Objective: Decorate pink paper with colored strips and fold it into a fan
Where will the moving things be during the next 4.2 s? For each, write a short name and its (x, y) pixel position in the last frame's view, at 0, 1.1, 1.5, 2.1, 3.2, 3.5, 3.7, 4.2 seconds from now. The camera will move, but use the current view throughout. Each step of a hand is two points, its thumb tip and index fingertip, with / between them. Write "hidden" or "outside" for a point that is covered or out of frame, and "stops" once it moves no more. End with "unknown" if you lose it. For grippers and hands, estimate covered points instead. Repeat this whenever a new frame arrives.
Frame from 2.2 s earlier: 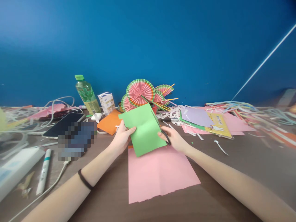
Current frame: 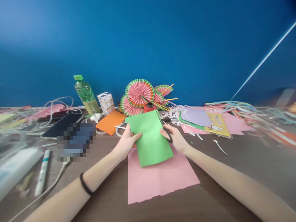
green paper: (149, 138) (149, 137) (145, 134) (143, 137) (144, 124) (144, 126) (147, 129) (149, 132)
left hand: (144, 133)/(139, 122) (144, 133)/(139, 122) (140, 130)/(135, 121) (140, 130)/(146, 129) (136, 126)/(135, 125) (136, 127)/(135, 126) (139, 128)/(137, 127) (141, 131)/(138, 130)

